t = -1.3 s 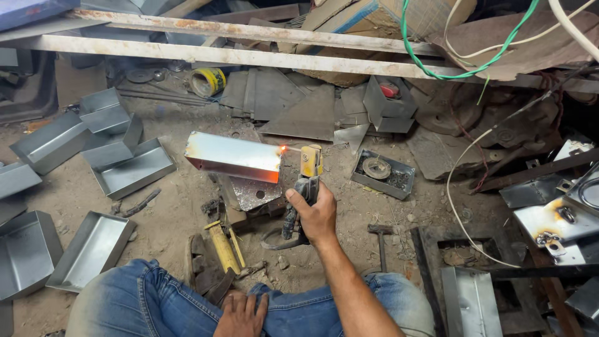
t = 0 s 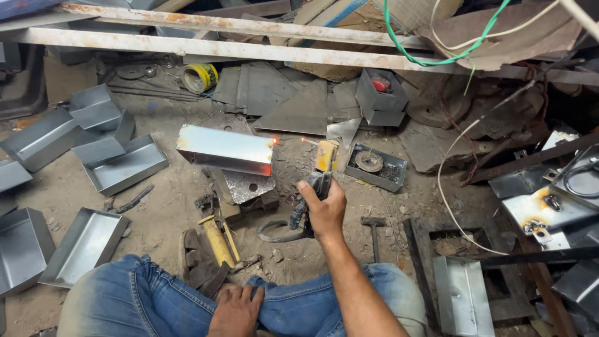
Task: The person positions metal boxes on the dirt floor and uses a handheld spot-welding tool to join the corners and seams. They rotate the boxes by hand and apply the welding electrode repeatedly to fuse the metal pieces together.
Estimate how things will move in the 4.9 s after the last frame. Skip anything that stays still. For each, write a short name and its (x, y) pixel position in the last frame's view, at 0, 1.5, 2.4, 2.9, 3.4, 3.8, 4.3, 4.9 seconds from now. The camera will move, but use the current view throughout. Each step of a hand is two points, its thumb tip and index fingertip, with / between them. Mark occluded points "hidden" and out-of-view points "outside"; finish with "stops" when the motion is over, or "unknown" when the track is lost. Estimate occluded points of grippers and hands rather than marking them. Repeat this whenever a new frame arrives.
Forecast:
yellow and black welding electrode holder: (323, 173) (321, 177) (328, 183) (329, 210) (322, 209) stops
left hand: (254, 318)/(259, 285) outside/(257, 282) (259, 314)/(259, 278) (258, 299)/(260, 272) (258, 315)/(256, 276) (258, 318)/(262, 278) stops
right hand: (302, 183)/(310, 185) (300, 186)/(308, 188) (303, 194)/(325, 193) (328, 199)/(327, 207) (317, 204)/(313, 211) (315, 215)/(318, 220) (311, 221)/(323, 223) (312, 222)/(322, 224)

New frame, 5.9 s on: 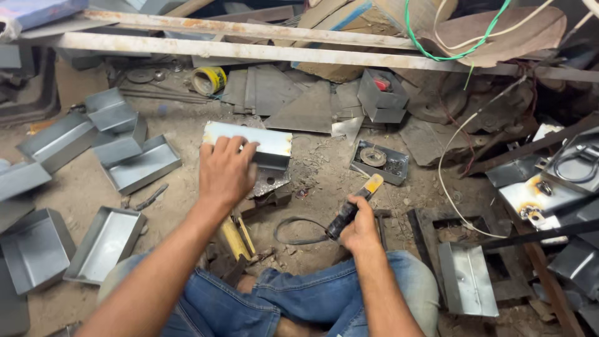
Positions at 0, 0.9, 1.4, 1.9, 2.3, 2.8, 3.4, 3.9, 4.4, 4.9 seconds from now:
yellow and black welding electrode holder: (358, 201) (354, 186) (351, 185) (349, 178) (350, 176) (353, 168) (343, 173) (333, 174) stops
rectangular sheet-metal box: (248, 146) (247, 151) (248, 150) (253, 150) (256, 143) (261, 147) stops
left hand: (252, 166)/(255, 147) (253, 121)/(253, 128) (261, 174)/(262, 162) (259, 146)/(259, 145) (268, 138)/(263, 122) (256, 157)/(271, 127) (283, 204)/(282, 172) (312, 261)/(303, 221) (306, 255)/(302, 223) (305, 256)/(302, 222)
right hand: (351, 195)/(350, 199) (350, 181)/(345, 190) (351, 178)/(344, 186) (345, 177)/(344, 183) (342, 179)/(344, 183) (340, 179)/(348, 173) (322, 190)/(338, 175) (312, 191)/(328, 180) stops

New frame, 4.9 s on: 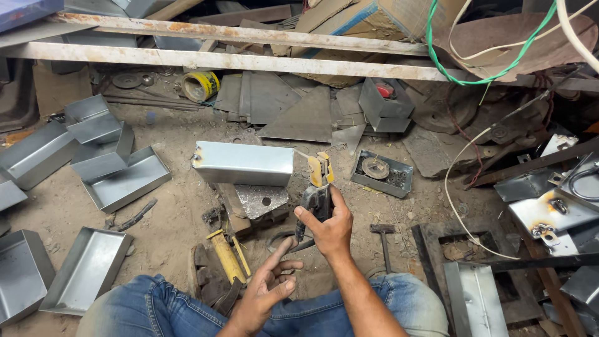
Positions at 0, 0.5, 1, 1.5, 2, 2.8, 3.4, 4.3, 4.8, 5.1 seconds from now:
left hand: (293, 281)/(290, 241) (294, 283)/(291, 242) (244, 176)/(244, 141) (243, 171)/(250, 140) (245, 170)/(252, 140) (244, 171)/(252, 142) (247, 163)/(255, 143) (238, 168)/(247, 140) (242, 170)/(251, 140) (241, 168)/(247, 143)

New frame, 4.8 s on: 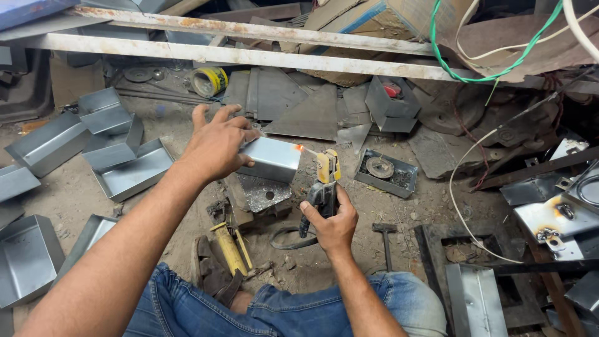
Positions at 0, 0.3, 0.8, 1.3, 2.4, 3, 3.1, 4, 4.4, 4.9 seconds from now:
yellow and black welding electrode holder: (326, 185) (326, 186) (333, 185) (340, 184) (325, 187) (341, 191) (338, 197) (338, 193) (338, 189) (340, 187)
left hand: (248, 166)/(257, 137) (246, 164)/(253, 139) (248, 164)/(254, 119) (91, 262)/(93, 259) (128, 292)/(121, 279) (126, 295)/(119, 276) (124, 294)/(106, 280) outside/(97, 323) outside/(89, 321) outside/(87, 321)
right hand: (304, 203)/(319, 192) (304, 205)/(319, 192) (311, 202)/(325, 193) (316, 202)/(329, 191) (304, 208)/(318, 194) (318, 209)/(331, 198) (316, 214)/(331, 198) (314, 209)/(327, 199) (313, 205)/(329, 194) (315, 204)/(331, 192)

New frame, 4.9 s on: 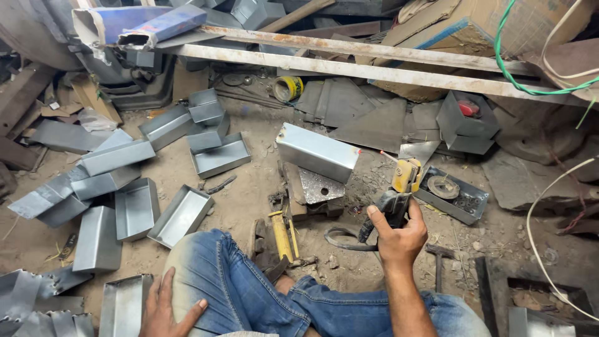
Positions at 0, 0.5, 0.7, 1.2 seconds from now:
yellow and black welding electrode holder: (400, 194) (391, 195) (385, 194) (381, 194)
right hand: (372, 206)/(390, 198) (364, 209)/(382, 197) (361, 210)/(377, 201) (357, 209)/(373, 201)

